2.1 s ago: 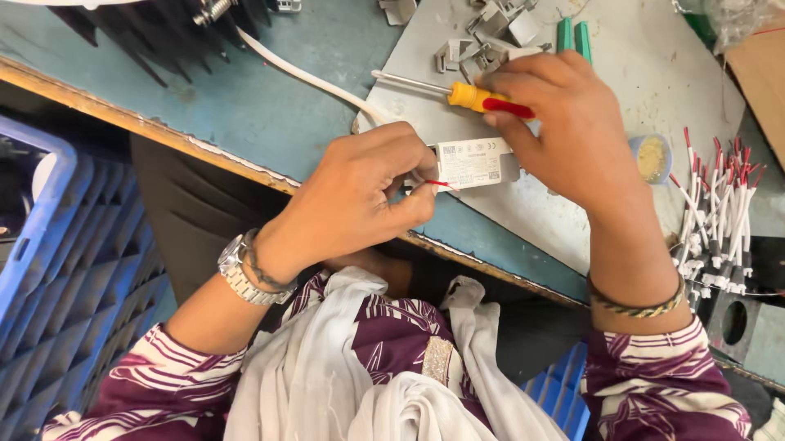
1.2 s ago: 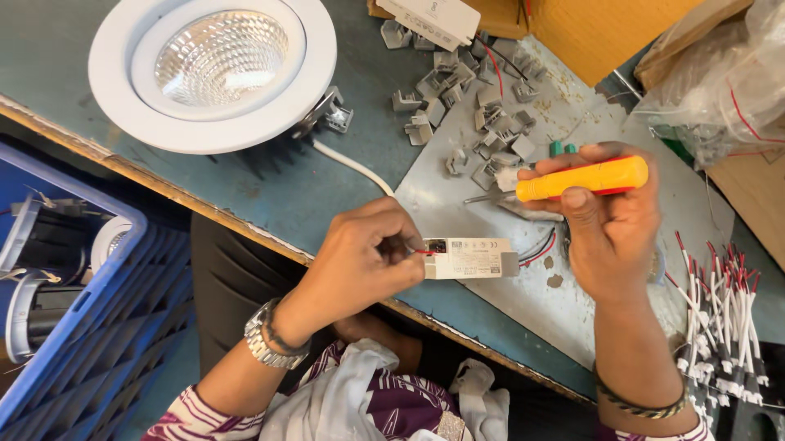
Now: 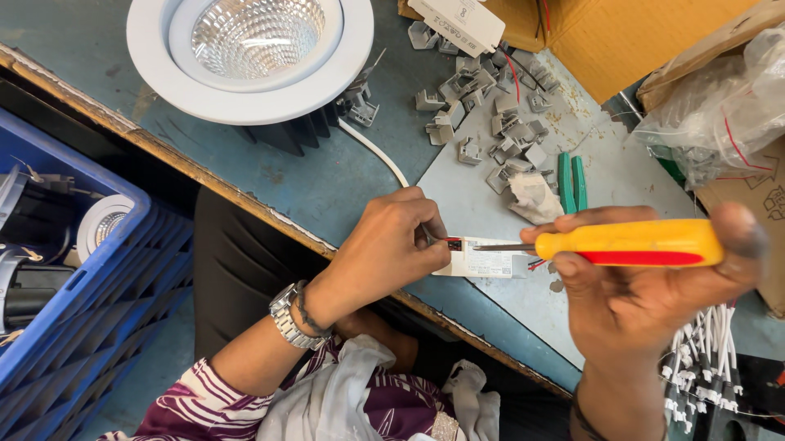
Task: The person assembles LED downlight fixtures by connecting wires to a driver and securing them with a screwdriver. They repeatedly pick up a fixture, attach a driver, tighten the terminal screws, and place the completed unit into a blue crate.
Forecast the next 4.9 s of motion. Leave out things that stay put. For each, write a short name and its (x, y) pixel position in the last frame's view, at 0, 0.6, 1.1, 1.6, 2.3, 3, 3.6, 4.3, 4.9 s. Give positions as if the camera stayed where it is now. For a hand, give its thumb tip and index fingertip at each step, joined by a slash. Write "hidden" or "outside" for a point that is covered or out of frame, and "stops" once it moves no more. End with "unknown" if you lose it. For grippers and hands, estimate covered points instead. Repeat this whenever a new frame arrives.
yellow and red screwdriver: (589, 244) (544, 238) (542, 245) (581, 222) (524, 247) (523, 250) (522, 255) (613, 286) (593, 285)
left hand: (444, 249)/(437, 239) (438, 248)/(436, 241) (436, 248)/(436, 241) (440, 251)/(436, 242) (446, 259)/(442, 251) (437, 272)/(427, 261) (436, 270)/(426, 261) (439, 266)/(432, 253) (435, 261)/(437, 250)
right hand: (559, 247)/(699, 222) (515, 250)/(624, 217) (506, 248)/(598, 218) (575, 210)/(661, 170) (529, 210)/(550, 161) (528, 213)/(550, 167) (526, 219)/(548, 173) (615, 283)/(713, 259) (548, 281)/(564, 266)

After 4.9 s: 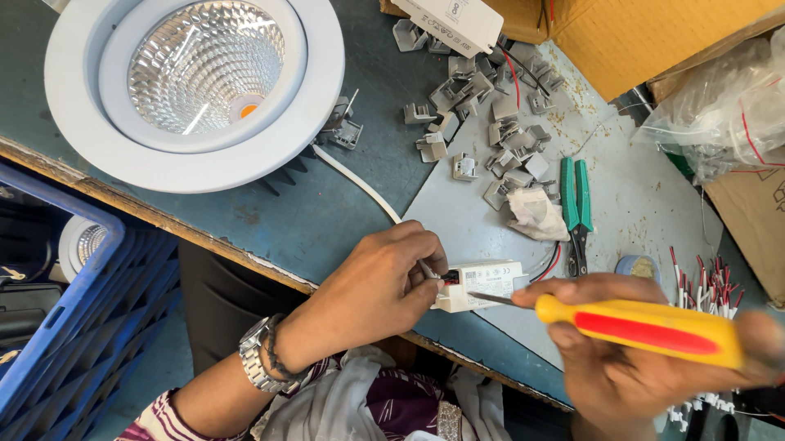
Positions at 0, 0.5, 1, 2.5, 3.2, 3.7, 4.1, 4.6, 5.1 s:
yellow and red screwdriver: (604, 321) (569, 303) (562, 311) (567, 302) (563, 312) (557, 303) (569, 308) (676, 327) (699, 265)
white LED driver box: (482, 285) (480, 286) (478, 286) (477, 288) (477, 286) (483, 285) (494, 280) (499, 288) (503, 289)
right hand: (554, 312)/(572, 299) (529, 300)/(547, 292) (522, 307)/(545, 294) (522, 300)/(619, 287) (519, 308)/(538, 291) (512, 296)/(611, 286) (516, 298)/(615, 296) (696, 332)/(693, 323) (689, 258)/(731, 262)

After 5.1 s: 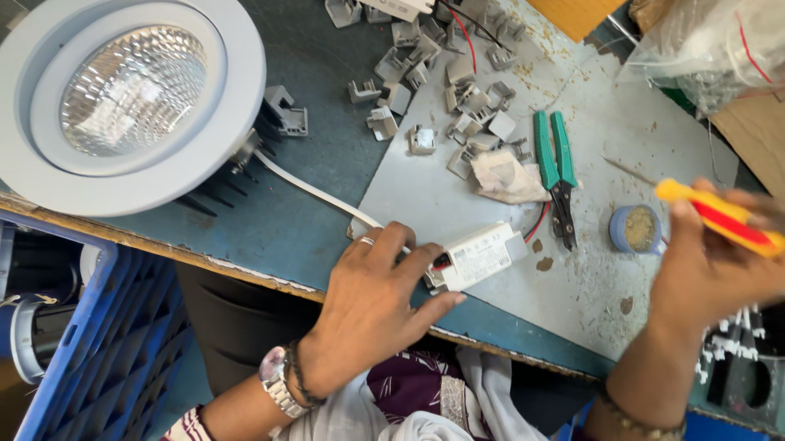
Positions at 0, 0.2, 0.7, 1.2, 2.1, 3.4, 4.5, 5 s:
yellow and red screwdriver: (693, 206) (617, 176) hidden hidden (574, 182) (574, 182) (585, 349) (479, 272)
white LED driver box: (478, 257) (472, 257) (472, 268) (468, 265) (461, 275) (473, 275) (451, 314) (441, 317)
grey plastic terminal cover: hidden hidden (493, 112) (528, 179) (438, 263) (438, 266) (421, 290) (419, 289)
left hand: (455, 303)/(434, 251) (440, 301)/(424, 251) (441, 299)/(432, 252) (443, 297)/(436, 245) (411, 263)/(411, 254) (434, 303)/(428, 256) (406, 324)/(412, 270) (403, 319)/(404, 277)
right hand: (681, 200)/(728, 198) (605, 184)/(637, 189) (496, 119)/(513, 99) (523, 201)/(530, 163) (442, 286)/(434, 247) (454, 283)/(461, 265) outside/(690, 383) (470, 263)/(462, 291)

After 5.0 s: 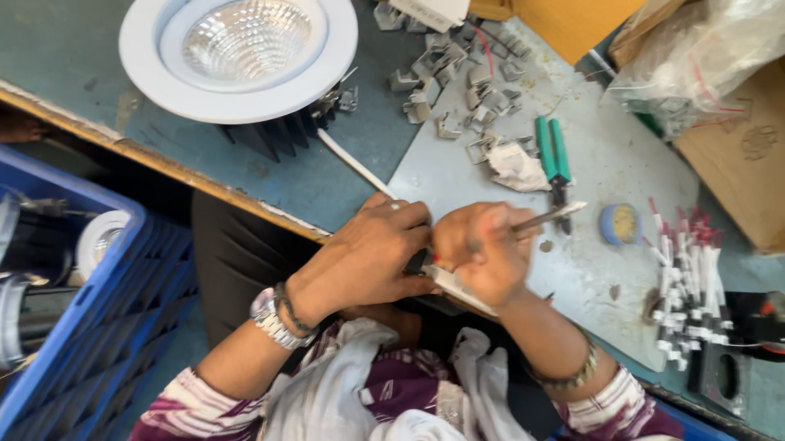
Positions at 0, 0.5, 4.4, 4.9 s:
yellow and red screwdriver: (503, 233) (562, 216) (503, 201) (488, 209)
left hand: (425, 288)/(427, 250) (425, 288)/(433, 240) outside outside
right hand: (496, 223)/(482, 259) (537, 197)/(523, 223) (493, 200)/(499, 191) (477, 209)/(477, 186)

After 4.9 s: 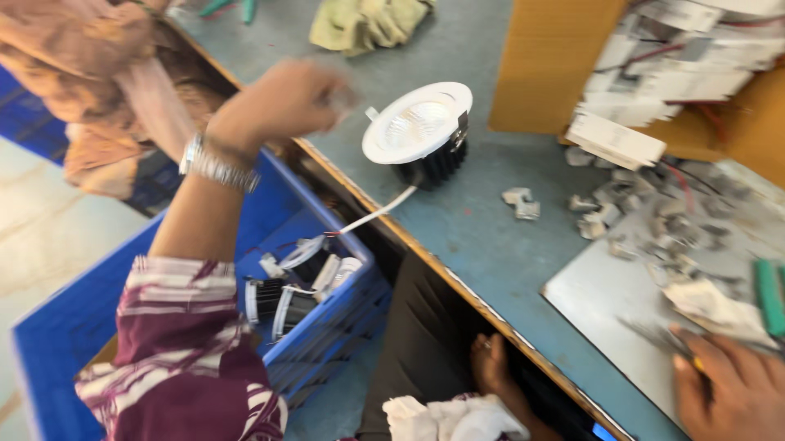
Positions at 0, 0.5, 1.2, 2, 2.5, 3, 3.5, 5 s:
yellow and red screwdriver: (697, 361) (705, 364) (687, 362) (755, 390) stops
white round LED downlight: (420, 129) (424, 125) (429, 170) (472, 217) (486, 222) (488, 220) (475, 221) (483, 205)
white LED driver box: (616, 141) (616, 141) (616, 141) (616, 141) (619, 143) (664, 244) (734, 403) (646, 403)
left hand: (336, 116)/(353, 102) (381, 241)/(393, 231) (558, 297)/(565, 286) (654, 396)/(662, 393) (644, 398)/(650, 391) (629, 389)/(638, 383) (615, 349)/(629, 344) (592, 388)/(585, 373)
right hand: (681, 357)/(684, 330) (688, 360)/(693, 338) (681, 370)/(684, 349) (679, 424)/(679, 410) (700, 194)/(706, 176) unknown

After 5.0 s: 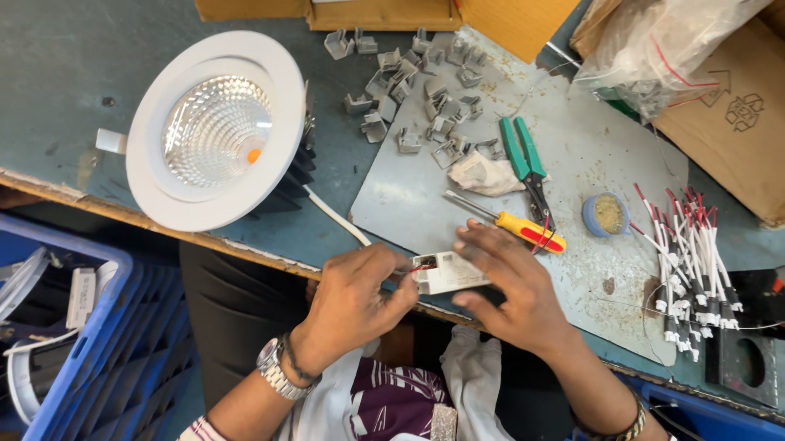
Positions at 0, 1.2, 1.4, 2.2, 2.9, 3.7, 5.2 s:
yellow and red screwdriver: (513, 224) (583, 208) (599, 214) (530, 248) (505, 259) (511, 252) (517, 232)
left hand: (412, 280)/(402, 271) (420, 276)/(410, 271) (422, 276)/(410, 271) (426, 276)/(417, 267) (426, 277)/(417, 267) (421, 276)/(417, 267) (430, 260)/(429, 253)
right hand: (465, 286)/(469, 244) (600, 222)/(624, 202) (607, 217)/(634, 202) (513, 256)/(597, 216) (484, 270)/(539, 238) (489, 260)/(550, 223) (514, 197)/(511, 172)

